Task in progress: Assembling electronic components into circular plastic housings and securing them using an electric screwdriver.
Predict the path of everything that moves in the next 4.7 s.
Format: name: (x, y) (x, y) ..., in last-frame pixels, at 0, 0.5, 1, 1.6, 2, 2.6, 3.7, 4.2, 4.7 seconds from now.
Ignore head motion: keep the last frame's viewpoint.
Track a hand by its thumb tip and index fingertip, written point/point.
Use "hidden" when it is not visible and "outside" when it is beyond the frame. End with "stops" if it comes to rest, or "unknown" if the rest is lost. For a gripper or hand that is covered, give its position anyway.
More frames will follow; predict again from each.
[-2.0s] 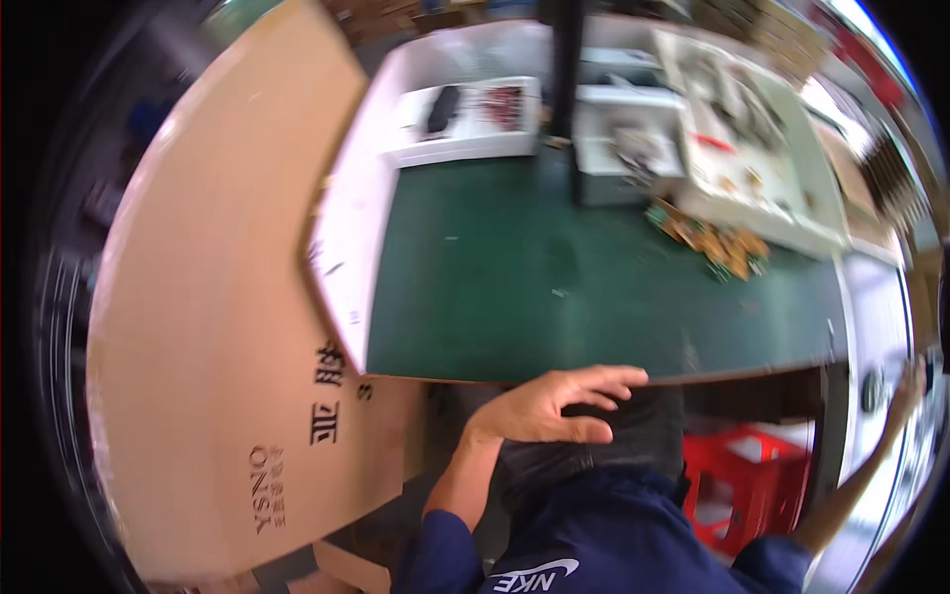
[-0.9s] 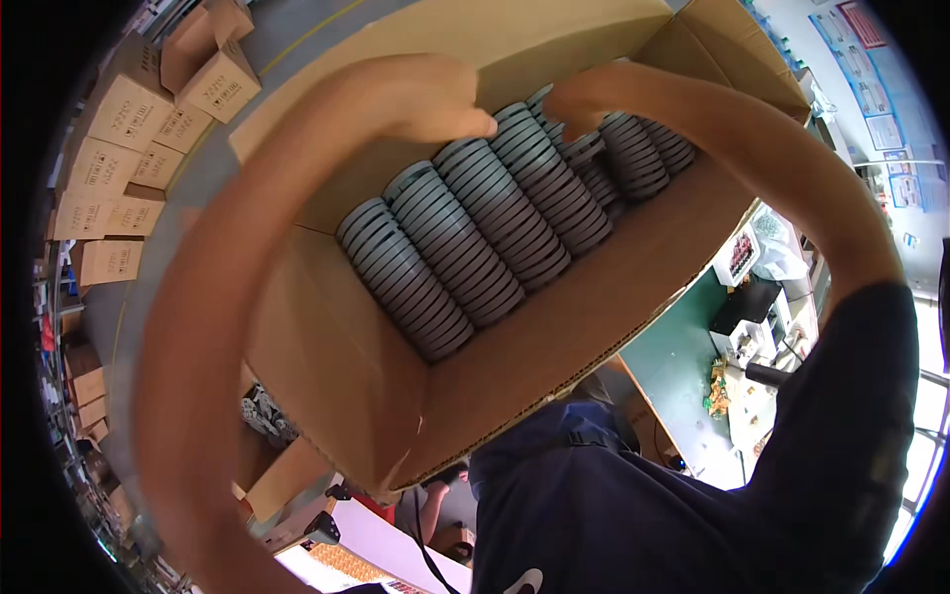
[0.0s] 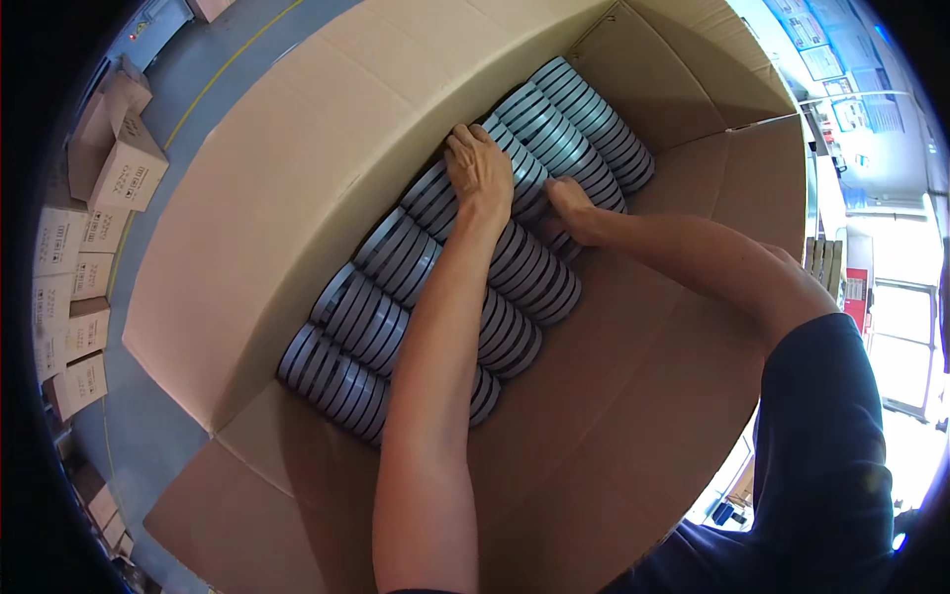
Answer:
stack of gray round housings: (518, 163) (504, 165) (562, 126) (915, 289) (757, 324) (676, 302) (689, 268) stops
stack of gray round housings: (527, 267) (527, 267) (527, 267) hidden hidden hidden hidden (508, 249) (489, 233)
left hand: (504, 152)/(464, 128) (508, 133)/(467, 120) (573, 84)/(512, 70) unknown
right hand: (541, 183)/(547, 192) (536, 154)/(550, 177) (604, 115)/(603, 127) (870, 274)/(865, 221) (722, 317)/(702, 286) (656, 312)/(643, 298) (859, 361)/(840, 335) (503, 236)/(511, 173) (501, 277)/(522, 206)

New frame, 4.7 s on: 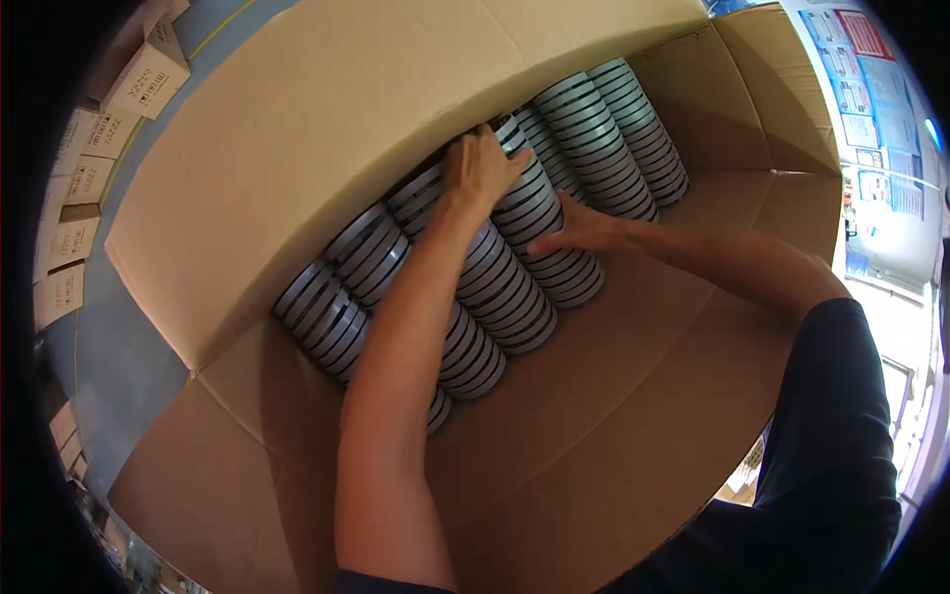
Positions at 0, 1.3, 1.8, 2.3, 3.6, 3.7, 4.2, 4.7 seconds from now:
stack of gray round housings: (530, 208) (568, 193) (781, 164) (784, 360) (670, 368) (682, 370) (703, 322) (709, 309)
left hand: (528, 153)/(481, 132) (526, 159)/(503, 175) (753, 59)/(676, 58) (821, 424)/(833, 361) (682, 417)/(715, 391) (689, 414)/(724, 392) (714, 367)/(740, 344) (718, 345)/(740, 325)
right hand: (531, 254)/(558, 189) (626, 241)/(614, 162) (800, 240)/(864, 150) (708, 408)/(776, 362) (675, 366)/(662, 347) (680, 369)/(670, 348) (692, 337)/(694, 314) (689, 326)/(675, 304)

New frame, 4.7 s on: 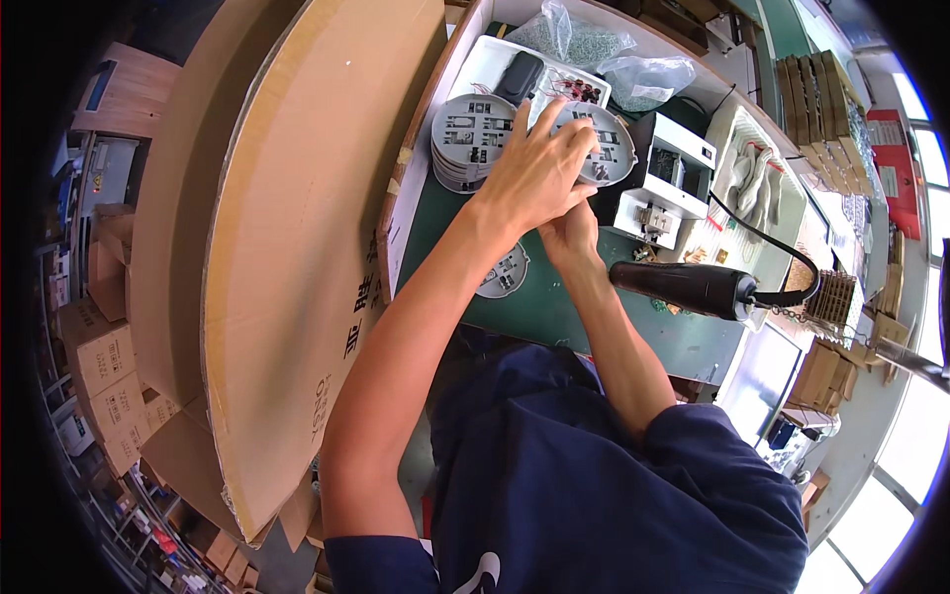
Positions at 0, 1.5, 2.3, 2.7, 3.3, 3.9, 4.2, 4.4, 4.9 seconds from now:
stack of gray round housings: (589, 151) (556, 163) stops
stack of gray round housings: (259, 299) (259, 299) (340, 275) (353, 264) (324, 250) (306, 285) (301, 297) (297, 297) (312, 292)
single gray round housing: (500, 269) (491, 105) hidden hidden hidden hidden hidden hidden hidden
left hand: (588, 188)/(590, 143) (183, 305)/(196, 284) (280, 239)/(260, 252) (275, 237)/(261, 247) (269, 242)/(245, 256) (250, 291)/(240, 311) (248, 306)/(244, 328) (244, 305)/(246, 328) (254, 305)/(256, 327)
right hand: (581, 187)/(554, 174) (547, 95)/(559, 75) (309, 246)/(336, 224) (333, 230)/(355, 239) (306, 225)/(326, 234) (294, 256)/(317, 258) (290, 263)/(318, 256) (284, 262)/(304, 264) (312, 255)/(340, 243)

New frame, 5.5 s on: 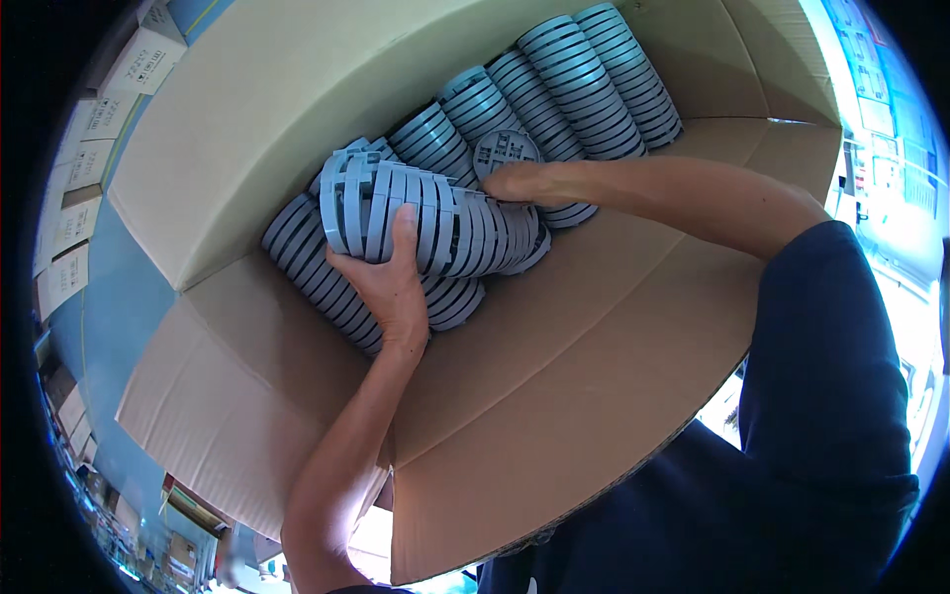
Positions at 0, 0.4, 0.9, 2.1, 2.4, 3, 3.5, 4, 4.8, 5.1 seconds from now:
stack of gray round housings: (427, 220) (421, 216) (441, 64) (647, 284) (647, 266) (656, 267) (701, 286) (700, 282) (697, 262) (698, 267)
right hand: (477, 198)/(484, 194) (466, 187)/(476, 191) (518, 61)/(490, 85) (626, 261)/(618, 237) (638, 271)/(625, 252) (632, 242)/(617, 219) (646, 269)/(618, 263) (709, 295)/(717, 270) (721, 281)/(720, 255) (724, 286)/(717, 257)

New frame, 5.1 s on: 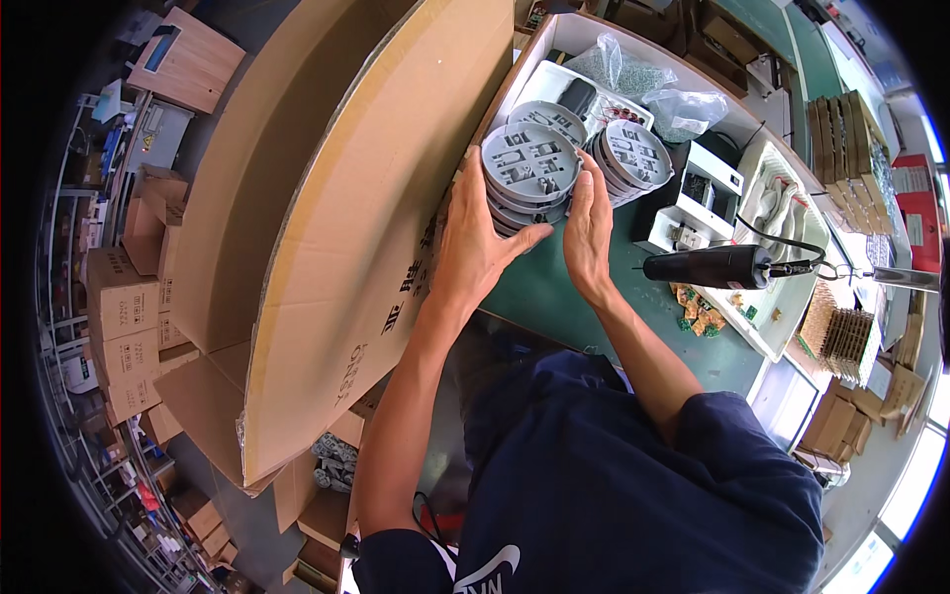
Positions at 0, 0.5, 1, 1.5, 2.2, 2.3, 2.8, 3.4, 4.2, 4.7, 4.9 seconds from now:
stack of gray round housings: (527, 175) (526, 196) stops
stack of gray round housings: hidden hidden (343, 308) (362, 306) (346, 294) (339, 295) (319, 317) (320, 320) (124, 221) (578, 292) (612, 329)
left hand: (548, 228)/(473, 147) (469, 423)/(413, 290) (322, 252)/(314, 246) (322, 261)/(301, 255) (301, 263)/(291, 274) (292, 265)/(282, 274) (273, 312)/(263, 328) (269, 318)/(273, 336) (175, 296)/(75, 299) (601, 436)/(534, 299) (620, 396)/(601, 314)
right hand: (586, 170)/(577, 150) (611, 228)/(610, 196) (261, 201)/(274, 194) (354, 299)/(386, 278) (363, 343)/(375, 279) (362, 346)/(368, 278) (368, 334)/(325, 285) (324, 287)/(343, 287) (210, 125)/(196, 151) (602, 227)/(547, 209) (604, 301)/(567, 282)

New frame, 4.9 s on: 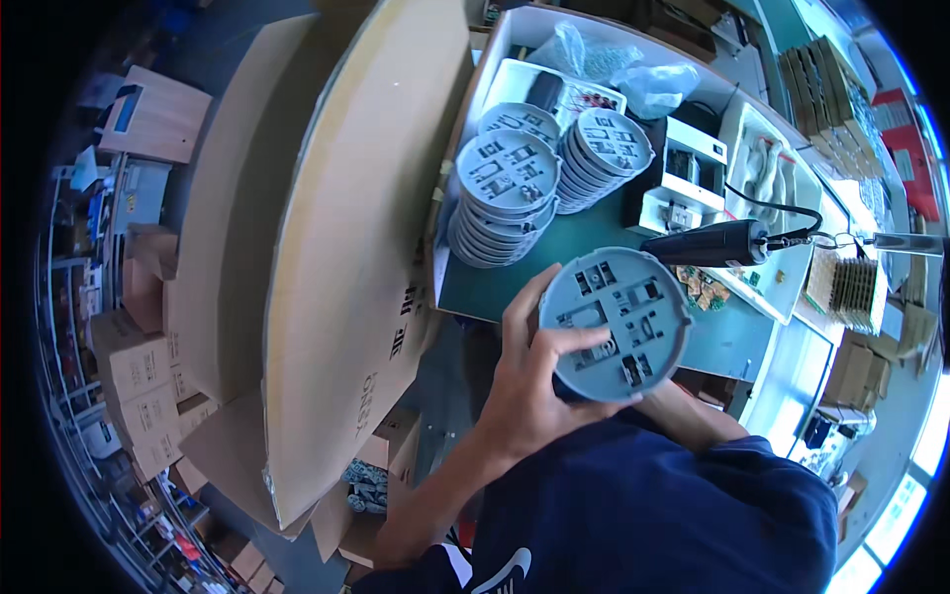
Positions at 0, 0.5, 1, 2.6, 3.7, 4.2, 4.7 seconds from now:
stack of gray round housings: (613, 325) (600, 226) (599, 223) hidden hidden hidden hidden
stack of gray round housings: hidden hidden hidden (417, 357) (415, 352) (389, 353) (389, 354)
left hand: (627, 396)/(594, 322) (598, 274)/(590, 228) (594, 328)/(588, 275) (310, 337)/(285, 348) (305, 337)/(278, 363) (286, 355)/(264, 379) (277, 362)/(266, 386)
right hand: (602, 299)/(562, 284) (599, 251)/(581, 236) (595, 261)/(574, 263) (359, 402)/(367, 346) (361, 335)/(367, 350) (330, 346)/(336, 363) (319, 344)/(335, 362)

